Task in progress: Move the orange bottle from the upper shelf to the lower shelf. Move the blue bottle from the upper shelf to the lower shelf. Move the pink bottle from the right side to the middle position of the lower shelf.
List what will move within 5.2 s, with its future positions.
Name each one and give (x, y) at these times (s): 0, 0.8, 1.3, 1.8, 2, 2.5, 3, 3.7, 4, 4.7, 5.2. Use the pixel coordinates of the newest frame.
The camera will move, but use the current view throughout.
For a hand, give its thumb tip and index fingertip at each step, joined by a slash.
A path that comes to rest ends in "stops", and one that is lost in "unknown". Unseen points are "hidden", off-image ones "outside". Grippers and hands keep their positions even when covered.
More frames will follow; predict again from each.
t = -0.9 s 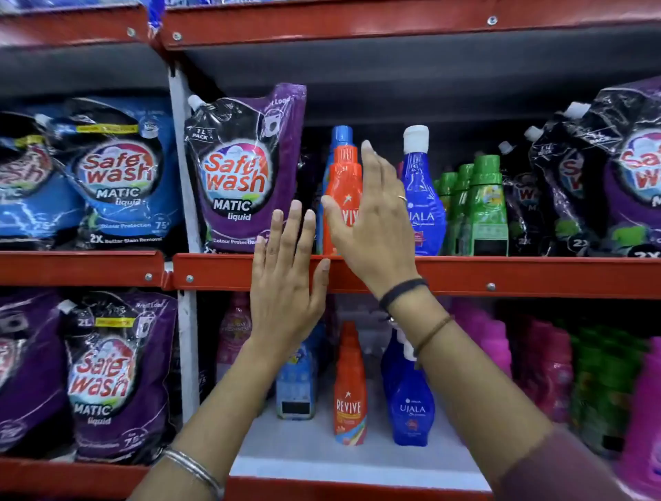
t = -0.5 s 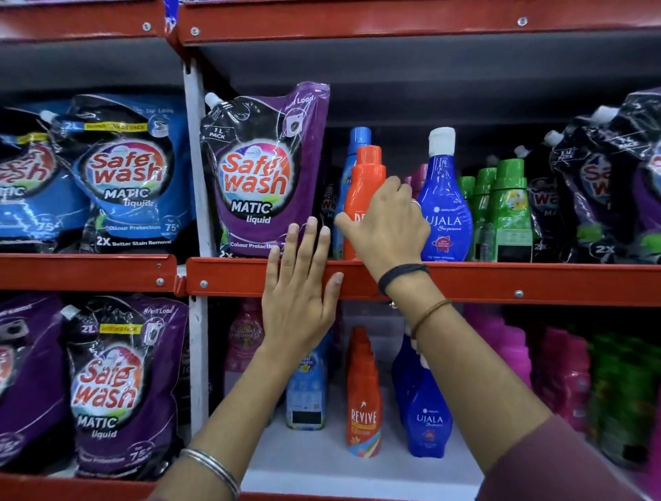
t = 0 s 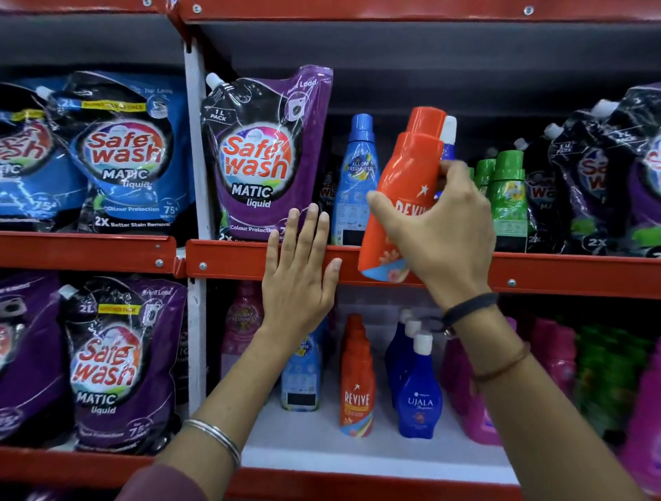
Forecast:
orange Revive bottle: (403, 194) (364, 396) (356, 407) (360, 416) stops
blue Ujala bottle: (446, 163) (446, 163) (446, 163) (446, 163) (446, 163) (451, 183) (516, 224) (440, 401) (435, 412) (438, 417) (438, 417)
pink Vanish bottle: (647, 424) (647, 424) (647, 424) (647, 424) (647, 424) (647, 424) (647, 424) (647, 424) (647, 424) (647, 424) outside
left hand: (333, 256)/(318, 213) (336, 255)/(324, 214) (337, 254)/(325, 215) (348, 259)/(334, 215) (382, 264)/(369, 219) (398, 261)/(383, 219) (397, 267)/(383, 226) (401, 267)/(387, 224) (401, 266)/(387, 225) (450, 267)/(437, 223) (463, 263)/(447, 221)
right hand: (373, 185)/(427, 166) (339, 400)/(380, 380) (333, 414)/(374, 387) (397, 328)/(434, 322) (436, 237)/(467, 229) (409, 202)/(468, 179) (459, 239)/(522, 216) (409, 417)/(454, 394) (405, 429)/(450, 408) (519, 381)/(555, 381) (642, 396)/outside

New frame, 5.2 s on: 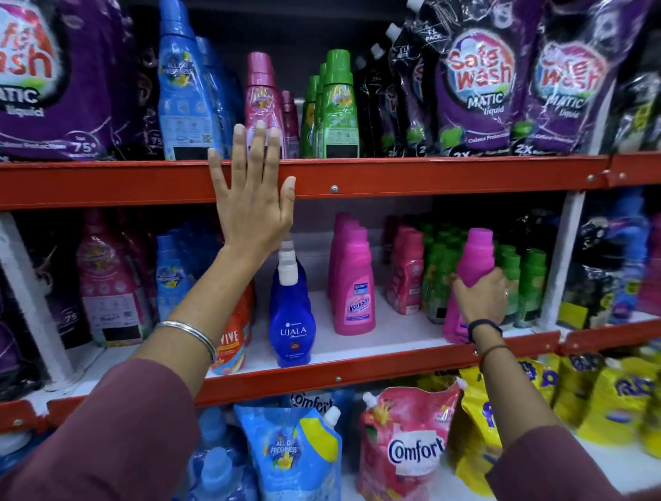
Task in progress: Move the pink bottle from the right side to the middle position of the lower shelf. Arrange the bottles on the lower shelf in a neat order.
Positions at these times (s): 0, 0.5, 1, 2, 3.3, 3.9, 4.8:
pink Vanish bottle: (471, 284) (411, 281) (361, 298) stops
left hand: (288, 173)/(268, 129) (287, 175)/(267, 131) (286, 177)/(268, 134) (351, 303)/(347, 283) (259, 321)/(264, 306) (252, 315)/(272, 304) (183, 323)/(204, 310)
right hand: (455, 277)/(489, 275) (392, 268)/(433, 267) (342, 287)/(384, 280) (412, 299)/(393, 300) (336, 308)/(318, 311) (339, 311)/(314, 315) (258, 318)/(238, 319)

